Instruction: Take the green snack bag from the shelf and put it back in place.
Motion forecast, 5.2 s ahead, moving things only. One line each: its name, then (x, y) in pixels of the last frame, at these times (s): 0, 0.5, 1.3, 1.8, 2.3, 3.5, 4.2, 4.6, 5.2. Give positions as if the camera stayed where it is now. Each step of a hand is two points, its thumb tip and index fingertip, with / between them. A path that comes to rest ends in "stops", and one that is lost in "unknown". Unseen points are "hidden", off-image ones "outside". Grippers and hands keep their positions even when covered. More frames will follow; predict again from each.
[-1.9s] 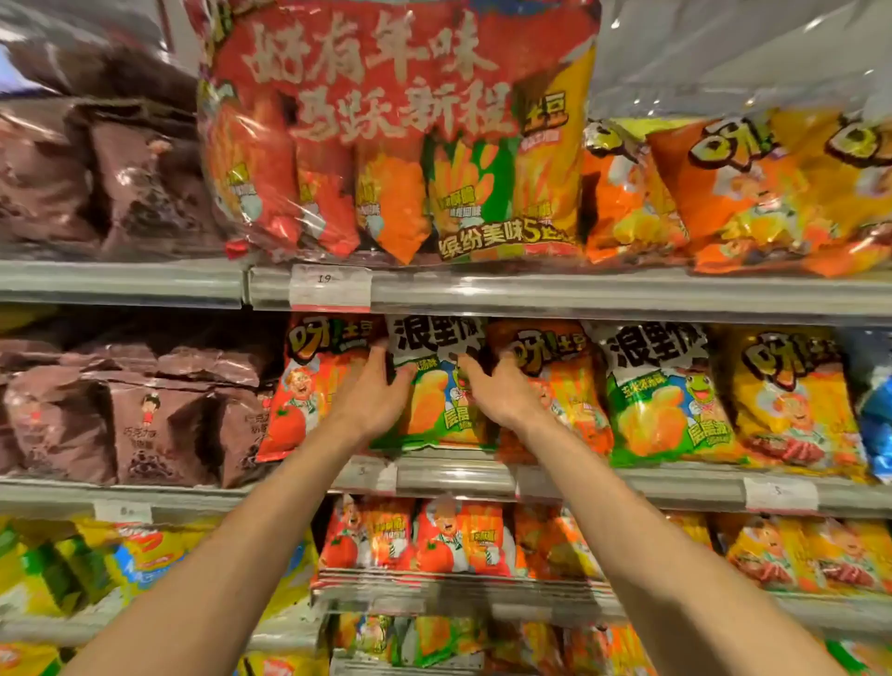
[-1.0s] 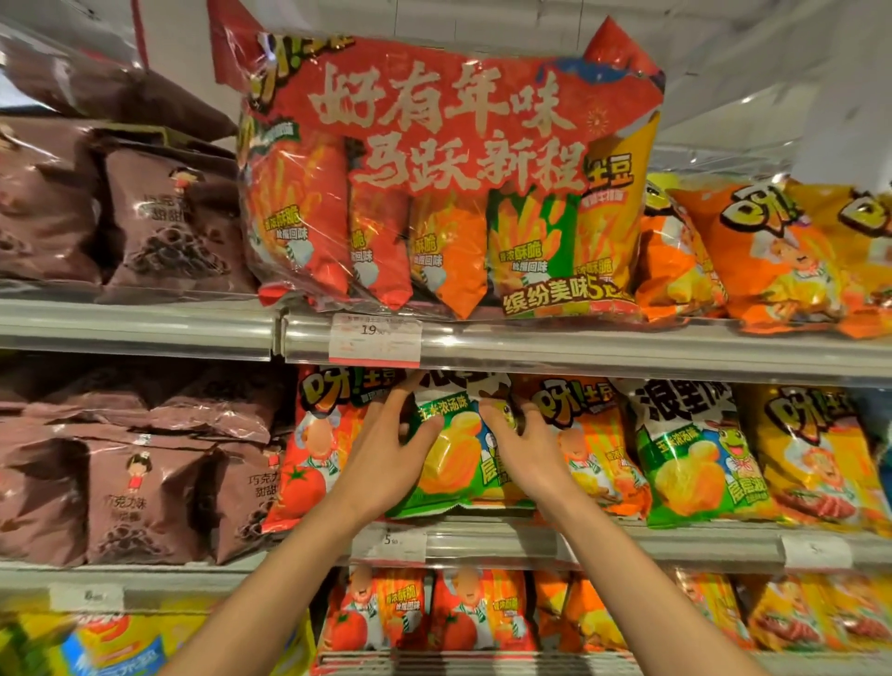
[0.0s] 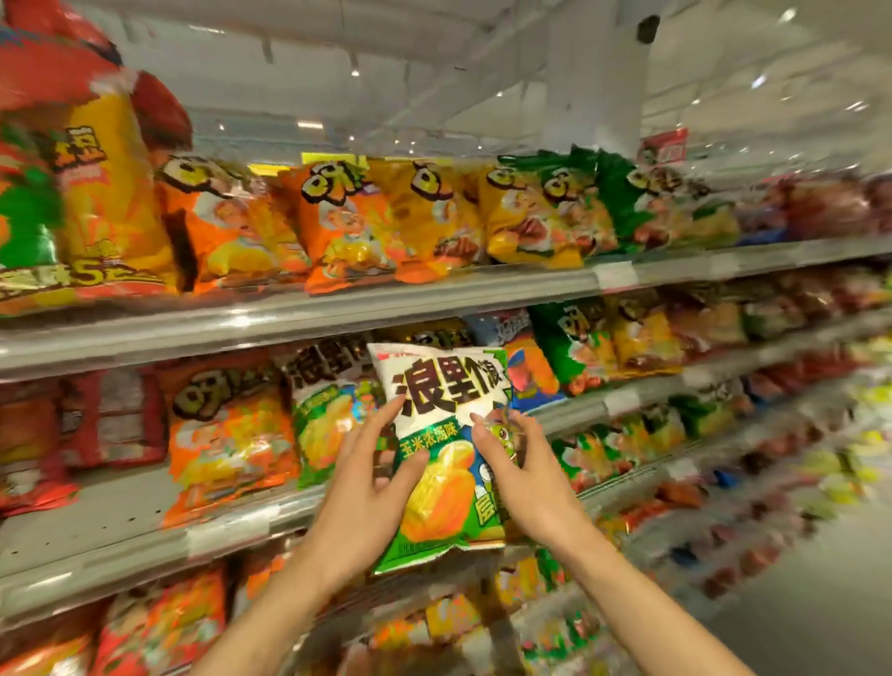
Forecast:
green and white corn chip bag: (443, 453) (686, 408) (742, 334) (777, 316) (751, 319) (728, 320) (694, 321) (734, 310) (734, 310)
red tomato potato snack bag: hidden (687, 324) (687, 324) (687, 324) (711, 320) (763, 314) (784, 306) (768, 312) (717, 336)
left hand: (426, 453)/(410, 396) (673, 400)/(653, 355) (744, 321)/(723, 297) (781, 301)/(755, 284) (750, 308)/(724, 285) (726, 307)/(700, 284) (694, 312)/(669, 291) (762, 306)/(723, 294) (764, 324)/(717, 308)
right hand: (480, 421)/(504, 405) (720, 384)/(723, 379) (762, 314)/(758, 317) (786, 298)/(771, 302) (723, 311)/(708, 321) (775, 305)/(759, 294) (800, 305)/(785, 296) (789, 308)/(769, 306) (755, 336)/(727, 336)

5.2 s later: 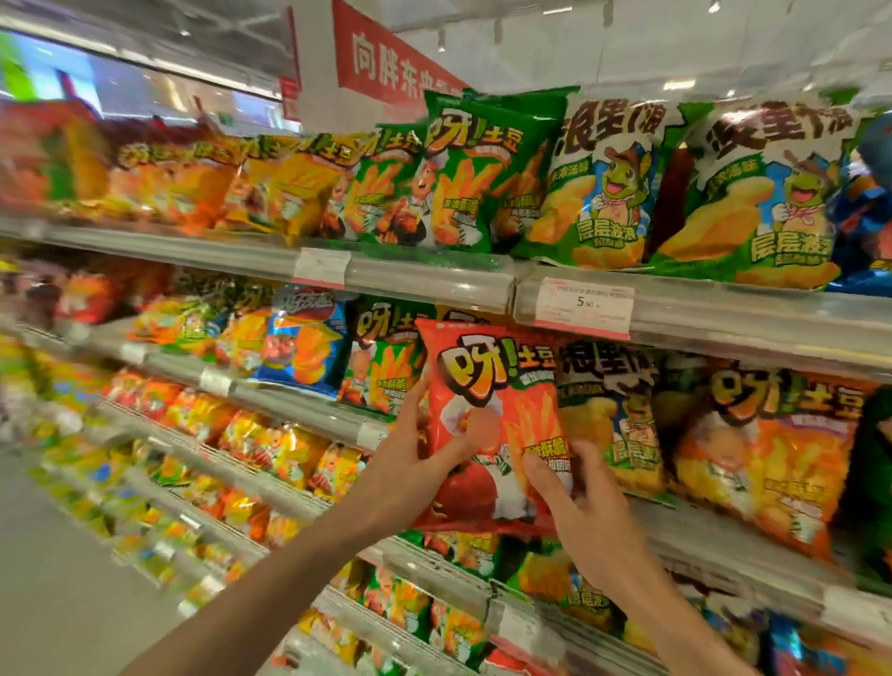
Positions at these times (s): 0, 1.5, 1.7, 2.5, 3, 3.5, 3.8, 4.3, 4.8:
green and white corn chip bag: (195, 318) (195, 318) (195, 318) (195, 311) (191, 310) (173, 317) (181, 327) (181, 338) (175, 339)
red tomato potato snack bag: (495, 425) (44, 317) (57, 312) (96, 306) (75, 300) (98, 301) (149, 305) (193, 309) (133, 293)
left hand: (484, 430)/(431, 360) (21, 315)/outside (38, 312)/(25, 290) (92, 310)/(99, 283) (63, 301)/(73, 276) (93, 305)/(98, 279) (145, 300)/(158, 275) (185, 301)/(196, 290) (120, 313)/(150, 290)
right hand: (532, 459)/(540, 443) (56, 327)/(87, 322) (67, 321)/(96, 315) (171, 307)/(220, 302) (168, 296)/(221, 299) (150, 304)/(200, 299) (147, 319)/(206, 321) (149, 332)/(199, 339) (150, 333)/(188, 338)

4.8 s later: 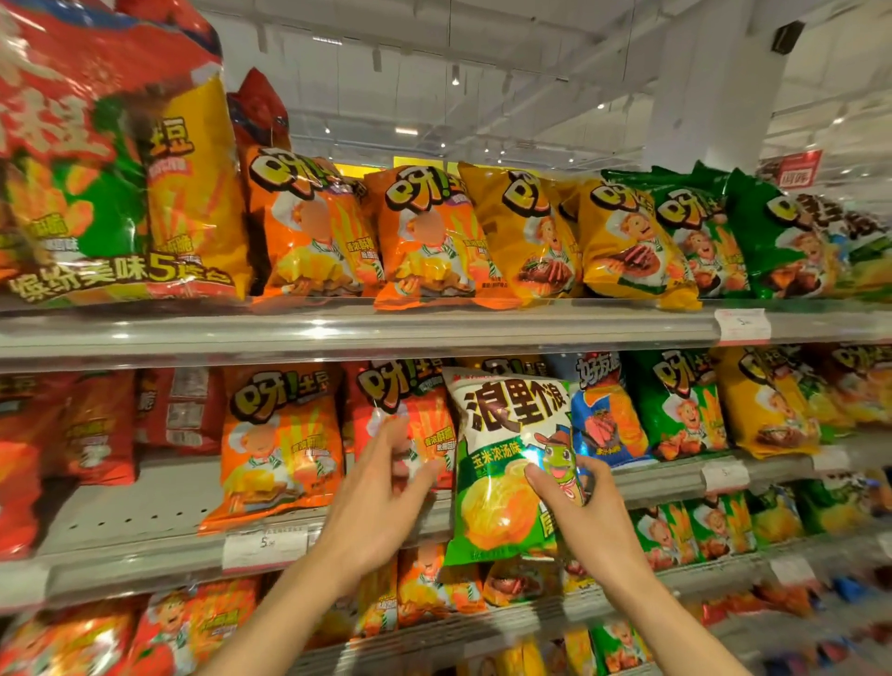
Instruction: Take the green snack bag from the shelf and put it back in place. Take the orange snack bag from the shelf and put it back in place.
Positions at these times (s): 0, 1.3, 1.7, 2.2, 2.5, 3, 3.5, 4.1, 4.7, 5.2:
green and white corn chip bag: (513, 467) outside outside (867, 408) (856, 406) (845, 405) (837, 404) (824, 381) (840, 385) (827, 372)
orange potato snack bag: hidden (852, 375) (852, 375) (852, 375) (847, 385) (863, 384) outside outside outside outside
left hand: (443, 460)/(414, 408) outside outside outside/(870, 373) outside/(891, 375) outside/(883, 377) outside/(883, 375) outside/(864, 354) outside outside
right hand: (536, 468)/(570, 454) outside outside outside (888, 386)/(882, 379) outside outside outside outside outside

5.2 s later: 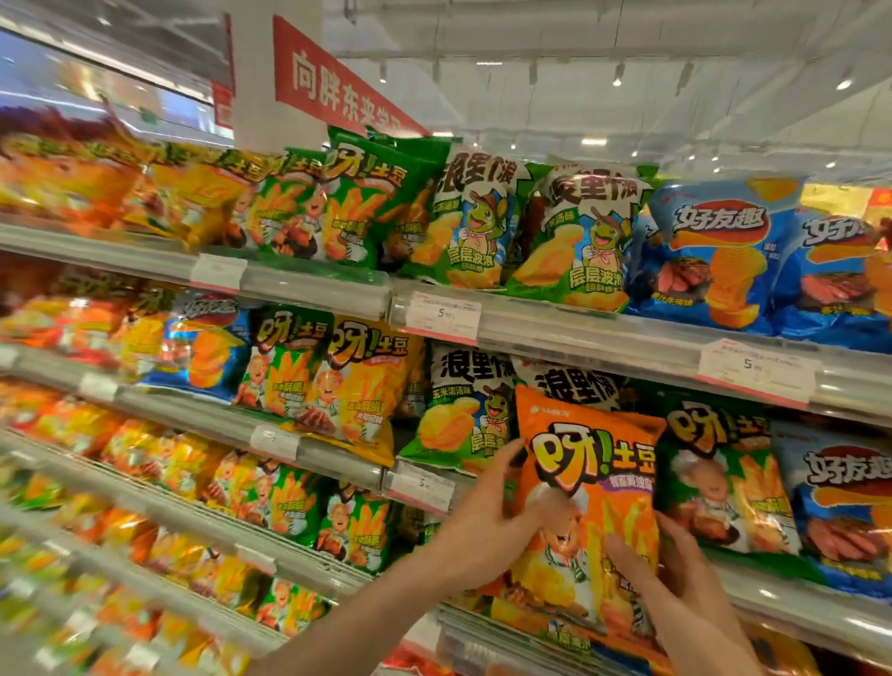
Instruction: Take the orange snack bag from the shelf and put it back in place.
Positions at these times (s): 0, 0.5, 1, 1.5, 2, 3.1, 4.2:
orange potato snack bag: (585, 518) (286, 444) (81, 396) (52, 338) (59, 324) (149, 329) (140, 328)
blue steak chip bag: (202, 344) (202, 344) (202, 344) (198, 339) (199, 343) (205, 399) (164, 408)
left hand: (569, 489)/(536, 431) (238, 432)/(229, 375) (38, 389)/(27, 347) (23, 329)/(6, 297) (33, 317)/(27, 284) (133, 314)/(138, 286) (131, 398)/(171, 353)
right hand: (605, 538)/(637, 500) (251, 480)/(346, 440) (54, 405)/(142, 381) (177, 330)/(242, 317) (185, 321)/(240, 313) (192, 373)/(260, 348) (144, 384)/(236, 370)

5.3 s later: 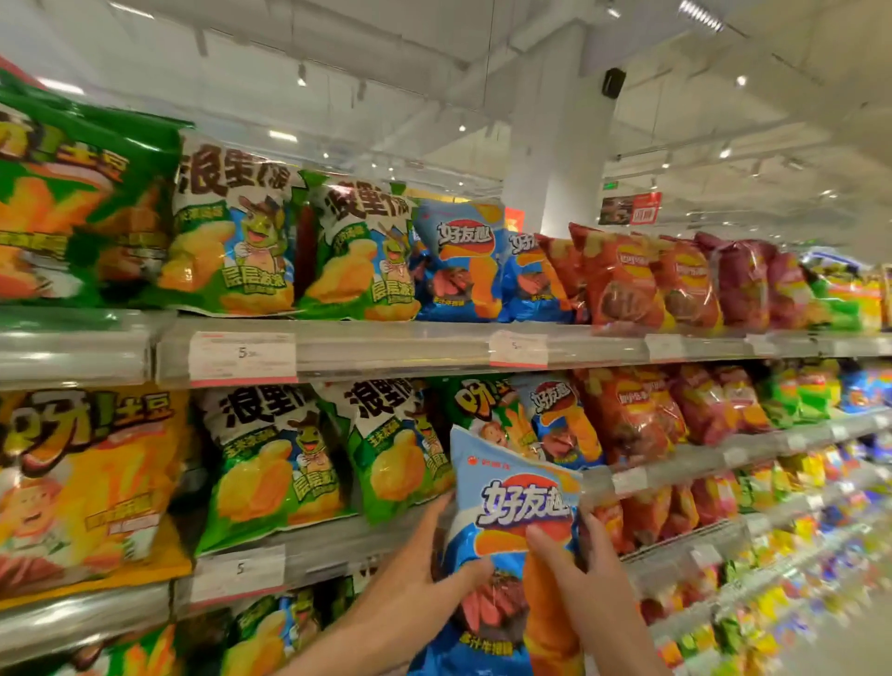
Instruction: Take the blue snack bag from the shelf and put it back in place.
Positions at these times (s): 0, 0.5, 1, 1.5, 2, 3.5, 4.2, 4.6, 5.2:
blue steak chip bag: (509, 565) (475, 457) (456, 440) (483, 433) (508, 430) hidden hidden hidden hidden
green potato snack bag with chef: (491, 411) (491, 411) (502, 429) (568, 437) (597, 467) outside hidden hidden hidden
left hand: (499, 548)/(466, 477) (460, 437)/(427, 403) (436, 414)/(399, 381) (467, 411)/(429, 388) (495, 420)/(456, 394) unknown
right hand: (529, 528)/(560, 496) (536, 401)/(540, 404) (496, 408)/(506, 401) (594, 414)/(596, 403) (631, 443)/(630, 445) outside unknown

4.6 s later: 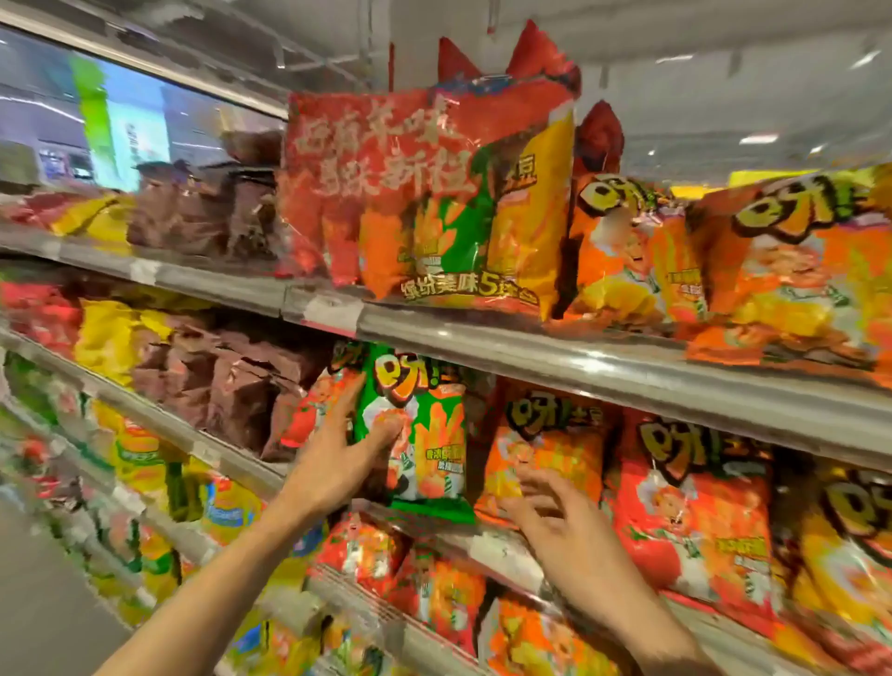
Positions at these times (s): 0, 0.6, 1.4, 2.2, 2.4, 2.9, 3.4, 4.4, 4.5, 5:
red tomato potato snack bag: (693, 516) (693, 516) (688, 509) (506, 471) (422, 439) (331, 410) (315, 404) (442, 422) (448, 428) (450, 432)
green potato snack bag with chef: (414, 429) (438, 421) (430, 422) (430, 422) (430, 422) (445, 417) (443, 418) (678, 509) (671, 505) (668, 510)
left hand: (406, 419)/(374, 374) (458, 420)/(449, 385) (688, 490)/(650, 429) (484, 443)/(474, 374) (388, 416)/(384, 358) (301, 401)/(294, 350) (275, 394)/(284, 346) (416, 396)/(417, 366) (417, 406)/(420, 390) (435, 434)/(438, 410)
right hand: (503, 497)/(507, 473) (624, 514)/(630, 494) (721, 506)/(776, 481) (518, 461)/(569, 433) (455, 429)/(488, 412) (418, 398)/(453, 416) (422, 381)/(481, 399) (668, 477)/(772, 484) (659, 482)/(757, 488) (669, 489)/(752, 490)

